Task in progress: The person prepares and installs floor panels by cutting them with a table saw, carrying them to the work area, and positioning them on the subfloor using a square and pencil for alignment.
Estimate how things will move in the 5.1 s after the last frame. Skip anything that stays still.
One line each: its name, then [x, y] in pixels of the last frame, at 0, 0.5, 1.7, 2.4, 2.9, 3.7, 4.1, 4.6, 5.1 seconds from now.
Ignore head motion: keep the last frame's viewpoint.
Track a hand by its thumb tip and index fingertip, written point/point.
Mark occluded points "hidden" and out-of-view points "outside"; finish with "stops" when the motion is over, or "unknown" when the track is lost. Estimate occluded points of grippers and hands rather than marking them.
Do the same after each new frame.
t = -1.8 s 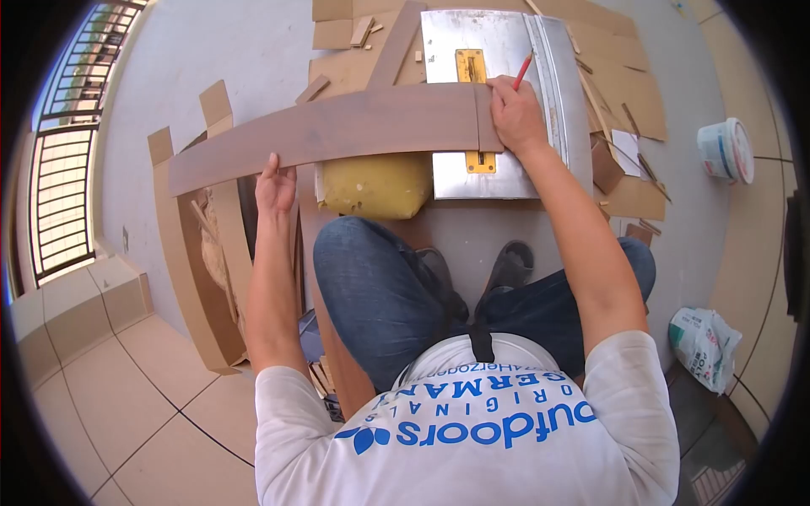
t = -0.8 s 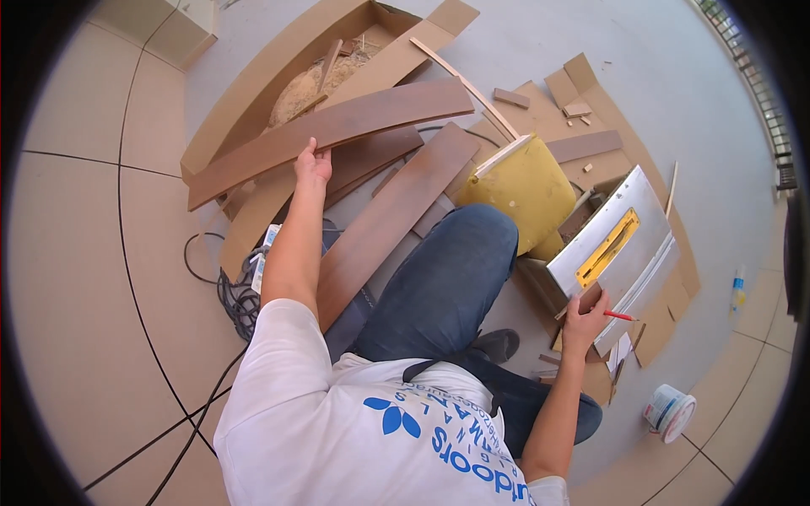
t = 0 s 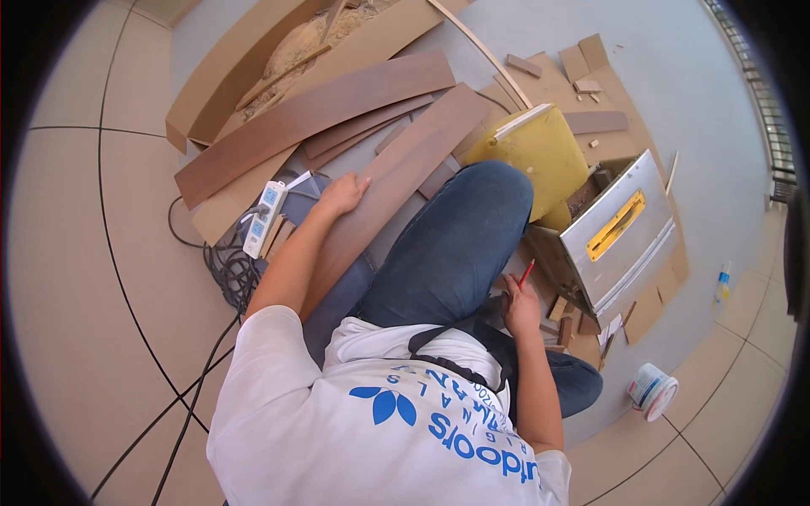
small brown plank offcut: [504, 304] [498, 280] stops
brown floor plank: [386, 183] [445, 118] [636, 178] [626, 190] [625, 187] [620, 191] [616, 195] [607, 199] [600, 201]
red pencil: [525, 273] [592, 306] hidden hidden hidden hidden hidden hidden hidden
left hand: [374, 180]/[356, 183] [398, 120]/[397, 130] [622, 129]/[619, 128] [611, 159]/[607, 153] [613, 163]/[609, 157] [610, 170]/[606, 163] [602, 173]/[598, 167] [591, 177]/[588, 172] [585, 182]/[583, 176]
right hand: [508, 296]/[509, 275] [538, 305]/[553, 285] [662, 275]/[660, 271] [649, 272]/[646, 272] [648, 275]/[647, 275] [642, 281]/[642, 283] [638, 285]/[637, 286] [632, 291]/[632, 292] [626, 295]/[626, 295]

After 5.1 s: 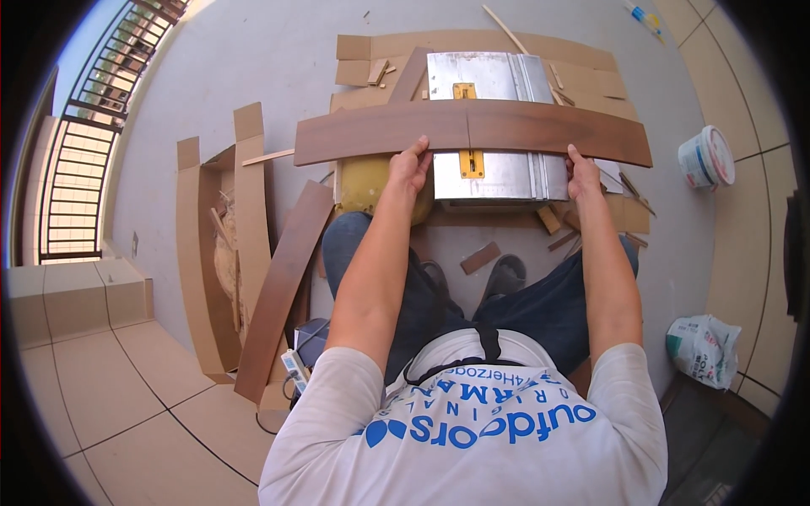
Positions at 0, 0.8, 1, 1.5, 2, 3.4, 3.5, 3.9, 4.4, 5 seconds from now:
brown floor plank: [462, 125] [460, 133] [459, 132] [453, 132] [385, 137] [377, 140] stops
right hand: [568, 144]/[569, 143] [568, 150]/[570, 152] [568, 150]/[570, 153] [569, 152]/[571, 154] [570, 152]/[572, 155] [590, 157]/[590, 154] stops

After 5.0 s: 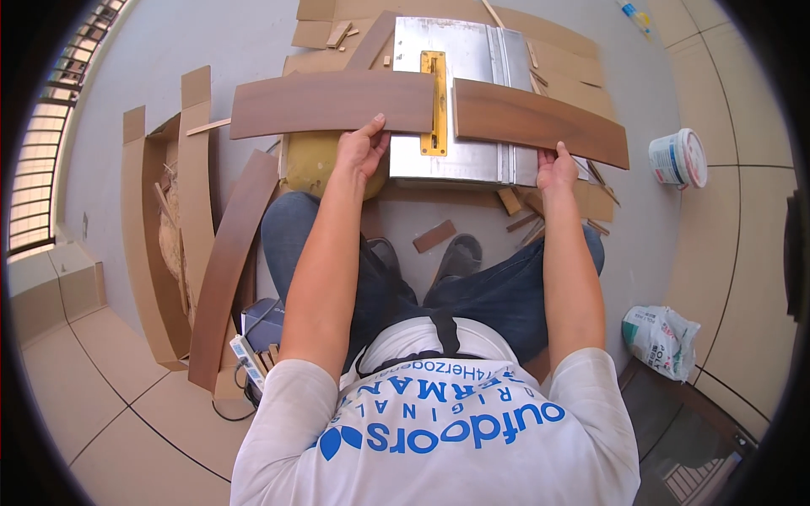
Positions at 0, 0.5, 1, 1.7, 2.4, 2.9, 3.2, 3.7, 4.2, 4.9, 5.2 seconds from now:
long brown floor plank: [229, 263] [229, 263] [229, 263] [229, 263] [229, 263] [229, 263] [229, 263] [229, 263] [229, 263] [219, 263] [212, 271]
brown floor plank: [332, 101] [282, 132] [274, 135] [251, 141] [246, 143] [258, 139] [239, 146] [206, 246] [228, 271] [202, 291] [190, 279]
brown half-plank offcut: [544, 119] [601, 166] [575, 162] [566, 160] stops
red pencil: hidden [649, 181] [637, 145] [424, 77] [430, 113] [439, 162] [461, 211] [636, 229] [571, 53] [593, 75] [624, 282]
left hand: [382, 117]/[376, 113] [296, 170]/[294, 140] [304, 167]/[296, 143] [312, 185]/[306, 149] [323, 186]/[313, 152] [317, 185]/[310, 148] [302, 178]/[290, 147] [204, 252]/[206, 241] [225, 264]/[234, 260] [238, 258]/[245, 258] [256, 243]/[258, 243]
right hand: [560, 143]/[560, 139] [613, 156]/[607, 153] [598, 129]/[601, 126] [397, 131]/[429, 145] [415, 129]/[426, 156] [410, 210]/[416, 219] [444, 255]/[444, 248] [595, 228]/[604, 210] [540, 75]/[544, 64] [558, 73]/[559, 73] [596, 278]/[610, 273]

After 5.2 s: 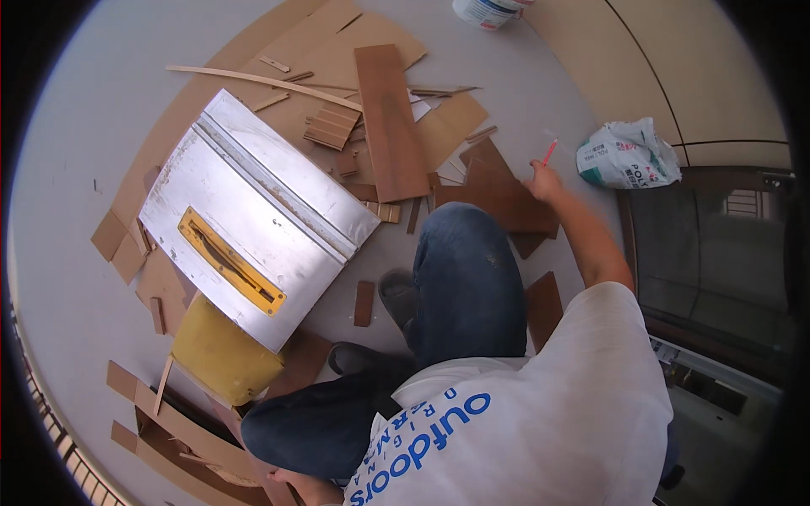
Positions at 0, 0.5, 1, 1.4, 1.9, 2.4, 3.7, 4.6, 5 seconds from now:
long brown floor plank: [273, 482] [233, 479] [185, 471] hidden hidden [724, 416] [702, 487] outside outside
brown floor plank: [270, 491] [243, 499] outside hidden [73, 250] [609, 394] [698, 460] outside outside
short brown floor plank: [509, 197] [476, 189] [637, 118] [749, 422] hidden hidden outside outside outside
red pencil: [548, 154] [507, 179] [612, 175] [675, 398] outside outside outside hidden hidden
left hand: [272, 427]/[274, 421] [267, 430]/[266, 428] [225, 504]/[218, 498] unknown
right hand: [521, 178]/[529, 159] [502, 222]/[503, 192] [596, 219]/[604, 210] [648, 415]/[651, 409] outside outside outside outside outside

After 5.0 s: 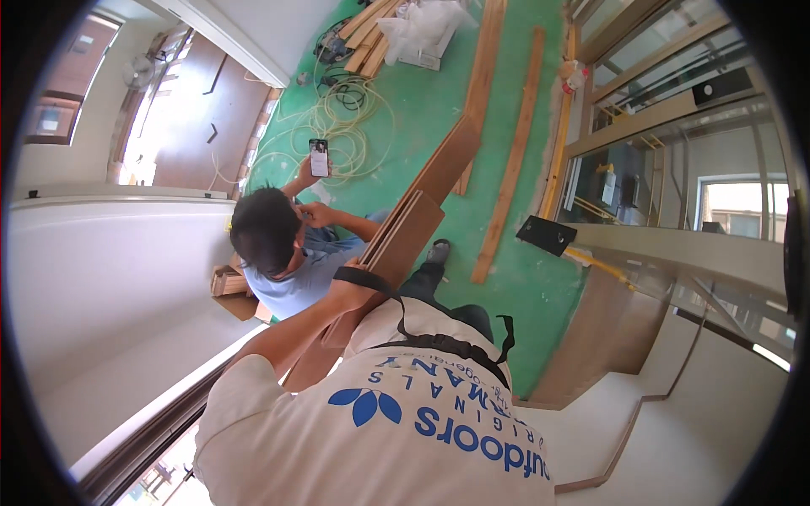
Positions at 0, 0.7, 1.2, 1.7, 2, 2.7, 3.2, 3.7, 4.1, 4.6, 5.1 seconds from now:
long brown floor plank: [402, 215] [352, 114] [293, 105] [247, 112] [237, 125] [211, 147] [203, 148] [177, 149] [151, 159] [133, 175] [115, 198]
brown floor plank: [390, 259] [380, 176] [336, 135] [290, 110] [274, 113] [229, 138] [217, 138] [183, 137] [158, 146] [137, 163] [117, 186]
short brown floor plank: [501, 334] [574, 182] [479, 56] [379, 14] [300, 24] [191, 59] [170, 64] [166, 66] [154, 81] [126, 108] [106, 129]
red pencil: hidden [596, 166] [485, 57] outside [296, 12] [185, 49] [167, 53] hidden hidden hidden hidden
left hand: [381, 290]/[375, 282] [388, 197]/[378, 204] [345, 134]/[342, 152] [304, 102]/[308, 119] [287, 103]/[292, 118] [234, 129]/[240, 142] [222, 130]/[227, 141] [183, 124]/[185, 135] [161, 134]/[164, 141] [136, 156]/[140, 162] [116, 175]/[120, 179]
right hand: [491, 378]/[497, 381] [570, 183]/[574, 177] [491, 64]/[492, 58] [385, 10]/[383, 7] [306, 17]/[303, 16] [191, 57]/[189, 56] [170, 63]/[170, 60] [160, 63]/[168, 61] [150, 77]/[159, 78] [134, 94]/[142, 93] [103, 149]/[109, 147]

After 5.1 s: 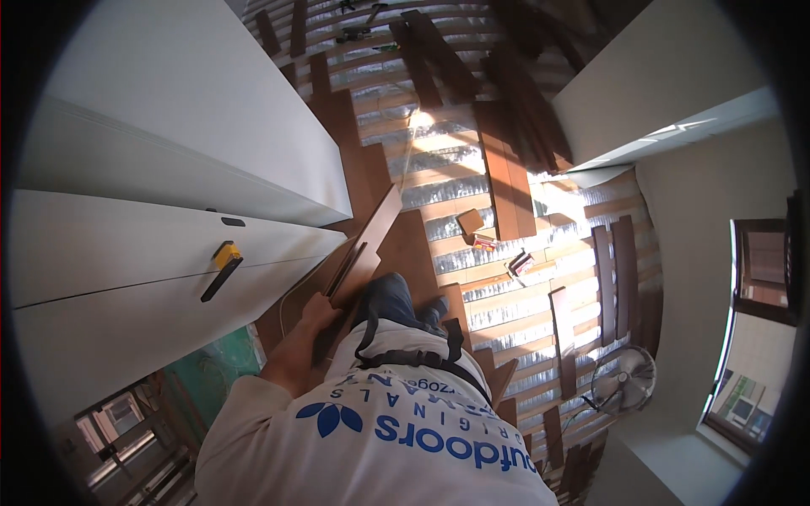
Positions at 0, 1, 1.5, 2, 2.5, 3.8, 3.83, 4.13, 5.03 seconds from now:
long brown floor plank: [357, 250] [346, 129] [340, 89] [292, 72] [275, 84] [314, 130] [315, 130] [325, 128] [332, 126]
brown floor plank: [351, 285] [358, 150] [354, 94] [318, 67] [300, 66] [337, 123] [338, 123] [348, 120] [350, 118]
short brown floor plank: [501, 379] [501, 85] [416, 17] [341, 11] outside [257, 119] [258, 124] [264, 142] [279, 145]
red pencil: hidden hidden [426, 0] outside outside [240, 119] [240, 123] [245, 142] [260, 148]
left hand: [342, 313]/[329, 308] [372, 165]/[364, 175] [360, 98]/[359, 108] [330, 56]/[328, 71] [308, 52]/[310, 65] [344, 119]/[348, 128] [345, 119]/[349, 128] [354, 119]/[359, 128] [358, 120]/[357, 128]
right hand: [506, 326]/[497, 328] [518, 87]/[519, 98] [422, 5]/[429, 13] outside outside [246, 117]/[248, 117] [246, 122]/[248, 122] [253, 142]/[254, 141] [268, 147]/[270, 146]

